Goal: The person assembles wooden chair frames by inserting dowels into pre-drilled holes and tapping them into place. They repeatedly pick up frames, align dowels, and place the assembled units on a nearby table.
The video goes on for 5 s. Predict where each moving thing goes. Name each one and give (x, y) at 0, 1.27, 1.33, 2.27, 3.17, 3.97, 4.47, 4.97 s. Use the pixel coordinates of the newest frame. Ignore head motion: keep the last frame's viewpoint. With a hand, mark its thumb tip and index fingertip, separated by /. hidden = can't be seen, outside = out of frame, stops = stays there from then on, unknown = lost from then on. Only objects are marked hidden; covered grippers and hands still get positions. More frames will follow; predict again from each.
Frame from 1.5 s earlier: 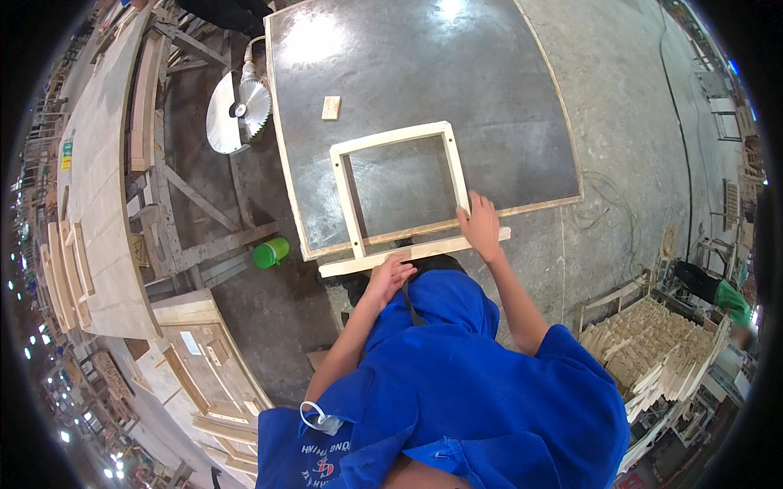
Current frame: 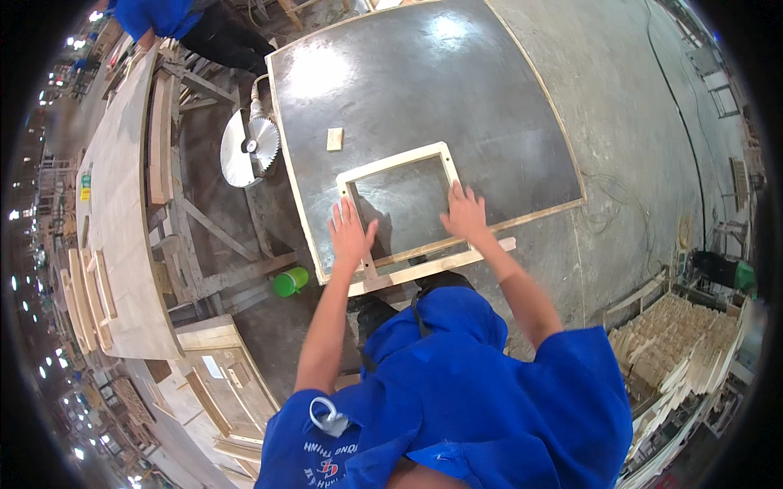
wooden chair side frame: (404, 214) (404, 224) (401, 227) (206, 418) (245, 400) (235, 411) (244, 405) (239, 404)
thin wooden dowel: hidden hidden hidden hidden (195, 414) (195, 414) (187, 427) (228, 424)
left hand: (376, 223)/(348, 203) (446, 272)/(430, 258) (436, 269)/(417, 256) (256, 486)/(246, 476) (294, 443)/(295, 441) (240, 421)/(243, 436) (240, 419)/(243, 428) (239, 420)/(242, 429)
right hand: (445, 216)/(454, 186) (463, 287)/(469, 283) (451, 282)/(459, 278) (228, 367)/(230, 358) (238, 378)/(238, 366) (207, 400)/(207, 390) (179, 418)/(182, 424) (234, 422)/(242, 420)

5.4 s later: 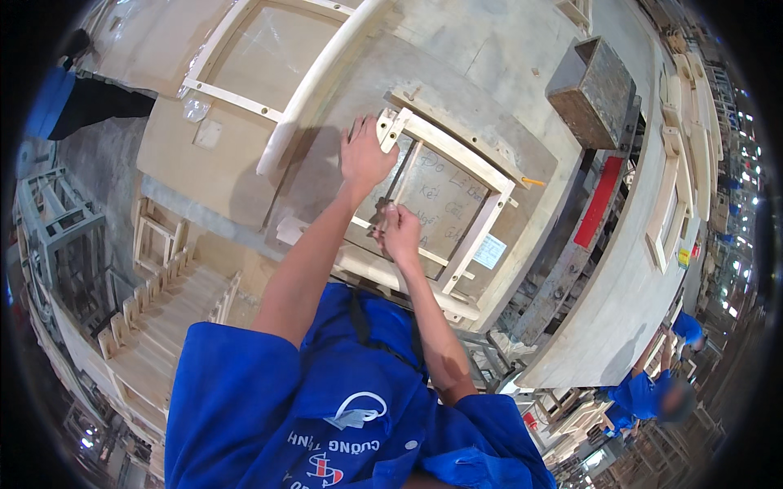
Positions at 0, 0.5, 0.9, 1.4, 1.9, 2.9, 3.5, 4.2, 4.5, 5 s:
thin wooden dowel: (405, 178) (405, 168) (401, 169) (474, 212) (462, 208) (466, 204) (470, 206) (493, 169) (491, 153) (500, 136)
left hand: (393, 146)/(373, 116) (393, 145)/(372, 116) (393, 145)/(371, 116) (392, 144)/(376, 118) (392, 144)/(371, 116) (392, 142)/(375, 115) (394, 142)/(378, 116) (395, 224)/(381, 183) (408, 289)/(406, 254) (399, 285)/(401, 273)
right hand: (388, 204)/(379, 215) (395, 178)/(387, 181) (384, 186)/(379, 193) (467, 235)/(463, 245) (452, 223)/(446, 227) (464, 213)/(453, 213) (462, 227)/(451, 231) (534, 174)/(507, 163) (537, 159)/(521, 136) (522, 146)/(528, 132)

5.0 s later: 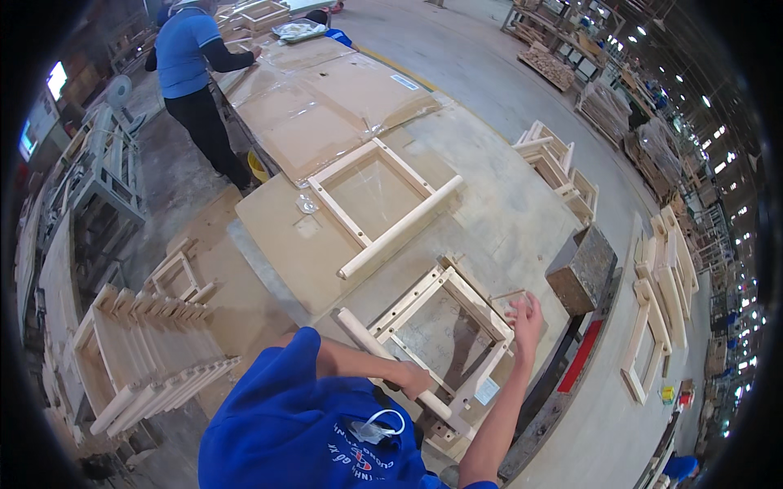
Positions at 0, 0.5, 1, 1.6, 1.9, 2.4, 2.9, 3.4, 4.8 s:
wooden chair side frame: (434, 348) (439, 334) (384, 233) (336, 246) (352, 222) (390, 223) (382, 209) (356, 190) (359, 198)
left hand: (409, 397)/(412, 391) (406, 385)/(413, 378) (388, 319)/(395, 303) (280, 257)/(284, 255) (302, 202)/(302, 200) (387, 188)/(393, 178) (421, 266)/(424, 240) (389, 232)/(395, 211) (319, 172)/(316, 160)
right hand: (521, 298)/(526, 293) (519, 325)/(523, 320) (545, 400)/(545, 395) (521, 385)/(521, 383) (513, 395)/(510, 392) (499, 415)/(497, 414) (484, 402)/(483, 401) (482, 398)/(481, 397) (448, 399)/(447, 399)

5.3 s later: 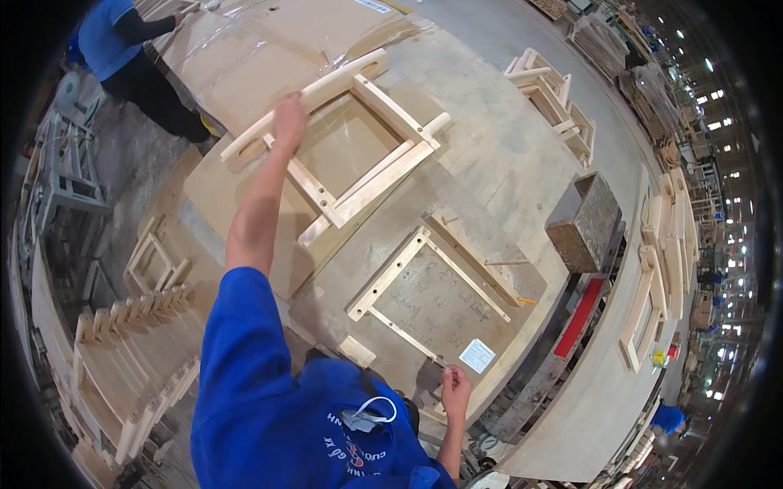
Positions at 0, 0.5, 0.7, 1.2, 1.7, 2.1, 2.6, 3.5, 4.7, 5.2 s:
wooden chair side frame: (343, 141) (336, 139) (328, 129) (330, 126) (332, 124) (329, 131) (329, 131) hidden hidden hidden
left hand: (311, 104)/(300, 97) (391, 184)/(382, 163) (390, 182)/(374, 158) (392, 185)/(372, 154) (390, 180)/(371, 141) (377, 282)/(375, 256) (352, 318)/(340, 285) (352, 328)/(335, 301) (384, 311)/(377, 282) (385, 302)/(379, 272)
right hand: (447, 371)/(447, 369) (436, 373)/(437, 370) (437, 373)/(437, 372) (439, 376)/(439, 374) (442, 389)/(441, 386) (442, 392)/(440, 390) (508, 426)/(510, 420) (523, 435)/(536, 440) (528, 438)/(528, 441) (529, 441)/(528, 443)

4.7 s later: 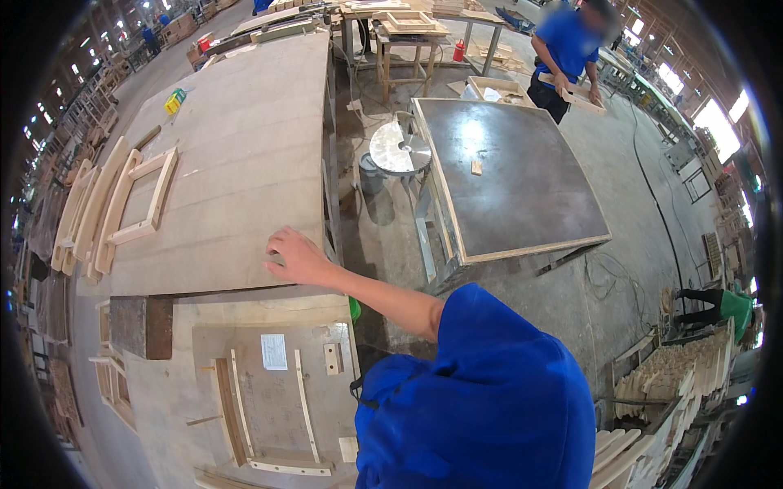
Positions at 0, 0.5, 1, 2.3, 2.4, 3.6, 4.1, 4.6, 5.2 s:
left hand: (318, 437)/(308, 453) (312, 442)/(301, 459) (300, 461)/(291, 480) (317, 448)/(304, 459) (317, 447)/(305, 458) (317, 446)/(308, 458) (317, 445)/(308, 457) (319, 444)/(310, 455) (321, 446)/(315, 454)

